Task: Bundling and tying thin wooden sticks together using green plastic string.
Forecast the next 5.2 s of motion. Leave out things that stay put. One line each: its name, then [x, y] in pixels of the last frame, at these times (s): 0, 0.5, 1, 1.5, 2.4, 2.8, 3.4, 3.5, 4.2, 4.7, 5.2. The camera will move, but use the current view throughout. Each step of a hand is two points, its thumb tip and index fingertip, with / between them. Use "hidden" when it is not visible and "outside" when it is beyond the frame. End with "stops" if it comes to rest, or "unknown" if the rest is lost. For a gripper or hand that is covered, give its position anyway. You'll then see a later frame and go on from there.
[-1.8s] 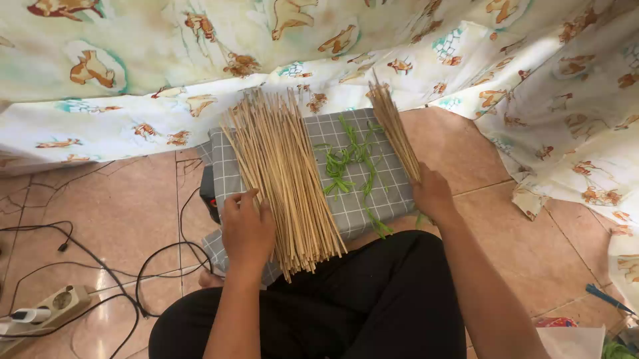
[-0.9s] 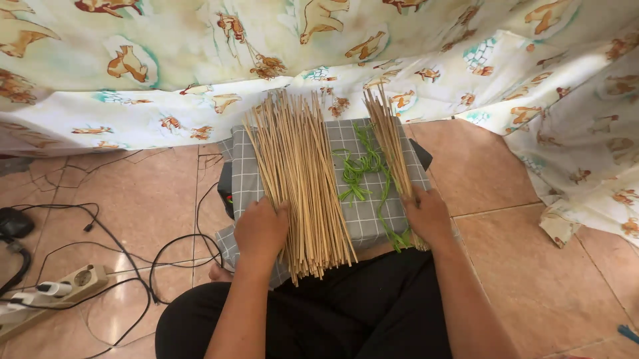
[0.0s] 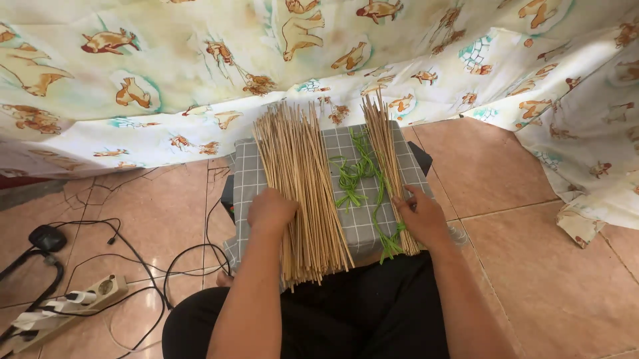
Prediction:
bundle of wooden sticks: hidden hidden hidden [271, 186] [264, 192] [272, 198] [262, 195] [261, 198] [219, 141] [210, 134] [228, 132]
left hand: [293, 203]/[276, 207] [290, 204]/[269, 196] [278, 202]/[276, 205] [278, 197]/[276, 197] [275, 209]/[259, 212] [282, 212]/[274, 221] [271, 204]/[275, 215] [273, 211]/[271, 221] [266, 186]/[259, 184] [253, 172]/[250, 177] [268, 180]/[265, 197]

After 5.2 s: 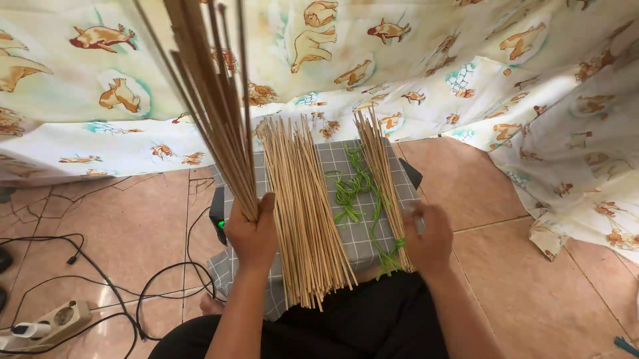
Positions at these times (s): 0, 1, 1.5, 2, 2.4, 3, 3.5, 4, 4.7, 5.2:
bundle of wooden sticks: [226, 140] [204, 140] [230, 141] [232, 141] [223, 141] [198, 150] [211, 160] [238, 163] [232, 164] [432, 165]
small handful of thin sticks: hidden hidden hidden [333, 211] [334, 209] [343, 199] [354, 191] hidden hidden hidden
left hand: [266, 192]/[263, 210] [257, 200]/[261, 194] [265, 195]/[256, 215] [268, 197]/[259, 219] [264, 197]/[259, 215] [257, 197]/[257, 208] [263, 200]/[273, 208] [280, 211]/[297, 221] [303, 223]/[299, 226] [341, 271]/[335, 257]
right hand: [405, 210]/[411, 205] [337, 251]/[345, 239] [335, 256]/[345, 243] [344, 251]/[346, 247] [342, 251]/[346, 249] [361, 247]/[358, 243] [393, 284]/[392, 262] [330, 280]/[319, 265] [320, 265]/[314, 240] [335, 217]/[345, 200]

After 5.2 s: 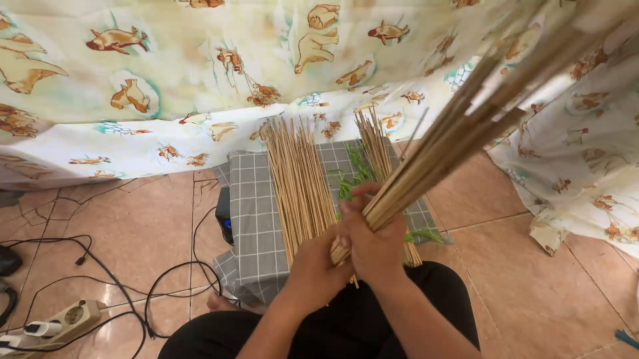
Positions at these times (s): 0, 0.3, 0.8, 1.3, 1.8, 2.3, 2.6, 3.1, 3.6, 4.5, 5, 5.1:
bundle of wooden sticks: [434, 160] [353, 153] [261, 148] [315, 135] [236, 142] [280, 139] [189, 146] [188, 156] [266, 184] [280, 254] [256, 268] [266, 260]
green plastic tying string: hidden hidden [348, 196] [341, 193] [311, 185] [322, 204] hidden hidden hidden [364, 202] [383, 195] [380, 195]
long green plastic string: hidden hidden [358, 167] [371, 162] [391, 155] [394, 126] [379, 175] stops
left hand: [350, 265]/[344, 251] [311, 231]/[308, 221] [278, 194]/[276, 212] [324, 210]/[318, 203] [284, 198]/[287, 202] [301, 203]/[304, 204] [260, 188]/[277, 200] [271, 198]/[284, 217] [331, 229]/[239, 191] [339, 255]/[332, 246] [377, 278]/[345, 213] [382, 266]/[362, 237]
right hand: [345, 211]/[354, 194] [328, 233]/[342, 183] [360, 195]/[363, 182] [341, 193]/[335, 194] [423, 149]/[414, 141] [421, 159]/[441, 115] [398, 182]/[388, 175] [304, 270]/[312, 279] [349, 242]/[363, 242] [430, 207]/[357, 213] [417, 220]/[371, 212] [433, 210]/[367, 217]

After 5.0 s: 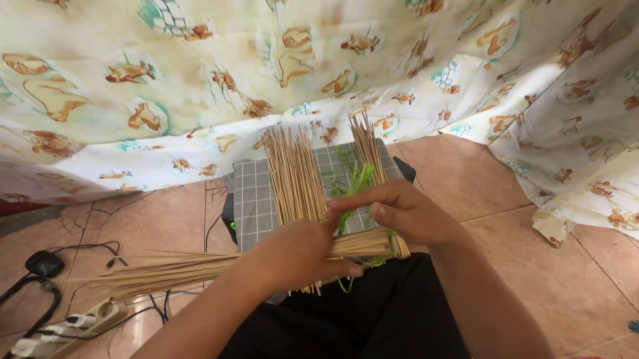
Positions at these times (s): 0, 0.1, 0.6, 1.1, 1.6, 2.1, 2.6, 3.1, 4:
bundle of wooden sticks: [245, 263] [254, 256] [250, 243] [197, 247] [191, 240] [199, 252] [204, 281] [209, 293] [195, 280]
green plastic tying string: [354, 194] [351, 195] [335, 185] [357, 232] [349, 247] [354, 256] [363, 274] [361, 286] [357, 292]
left hand: [354, 271]/[328, 213] [357, 260]/[344, 235] [316, 234]/[318, 234] [316, 243]/[310, 246] [309, 242]/[302, 247] [317, 251]/[310, 258] [327, 269]/[324, 274] [324, 287]/[321, 287] [322, 283]/[315, 290]
right hand: [371, 214]/[337, 209] [380, 204]/[335, 214] [351, 254]/[338, 226] [340, 175]/[335, 173] [340, 199]/[334, 193] [345, 224]/[336, 223] [342, 229]/[339, 229] [353, 228]/[344, 225] [363, 242]/[357, 237]

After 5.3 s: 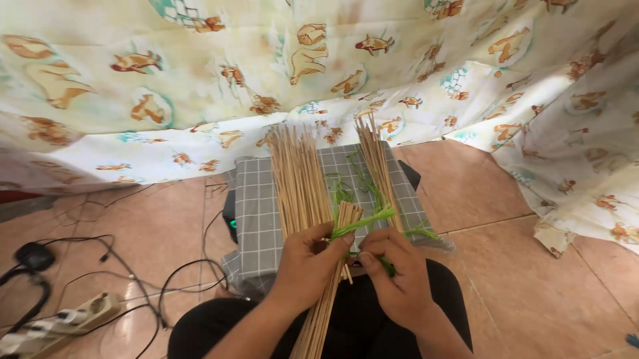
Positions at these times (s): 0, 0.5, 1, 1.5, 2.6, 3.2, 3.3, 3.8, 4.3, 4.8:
bundle of wooden sticks: [321, 304] [323, 298] [307, 304] [308, 303] [318, 293] [296, 302] [295, 305] [306, 298] [310, 304] [310, 306]
green plastic tying string: [354, 226] [337, 244] [312, 237] [325, 237] [335, 236] [327, 245] [325, 248] [321, 242] [328, 240] [339, 237]
left hand: [346, 242]/[348, 238] [328, 226]/[334, 231] [314, 231]/[314, 231] [336, 253]/[333, 241] [322, 232]/[327, 236] [314, 225]/[303, 235] [311, 226]/[297, 236] [313, 238]/[321, 242] [323, 253]/[327, 241] [324, 246]/[323, 237]
right hand: [362, 259]/[362, 259] [354, 244]/[345, 243] [343, 255]/[329, 234] [326, 243]/[321, 234] [335, 246]/[333, 238] [332, 239]/[321, 233] [332, 253]/[322, 244] [327, 255]/[319, 246] [332, 236]/[331, 231] [338, 238]/[333, 233]

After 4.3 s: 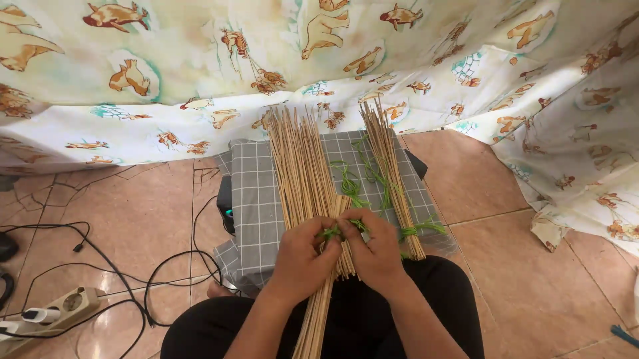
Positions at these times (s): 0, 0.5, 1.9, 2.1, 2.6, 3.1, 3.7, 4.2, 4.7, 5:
bundle of wooden sticks: [318, 299] [317, 300] [312, 300] [313, 299] [309, 298] [310, 269] [347, 268] [478, 200] [407, 173] [405, 178]
green plastic tying string: [337, 229] [349, 226] [330, 229] [329, 233] [329, 236] [316, 232] [370, 217] [483, 292] hidden hidden
left hand: [332, 244]/[336, 230] [334, 237]/[334, 227] [318, 228]/[325, 235] [319, 235]/[328, 234] [321, 233]/[320, 230] [299, 222]/[291, 186] [281, 209]/[266, 184] [289, 220]/[276, 204] [298, 228]/[282, 219] [295, 225]/[281, 226]
right hand: [342, 226]/[340, 220] [345, 228]/[340, 222] [327, 234]/[327, 233] [336, 232]/[333, 231] [341, 242]/[342, 251] [345, 242]/[348, 247] [363, 229]/[361, 216] [492, 263]/[498, 245] [414, 206]/[420, 194] [413, 211]/[420, 197]

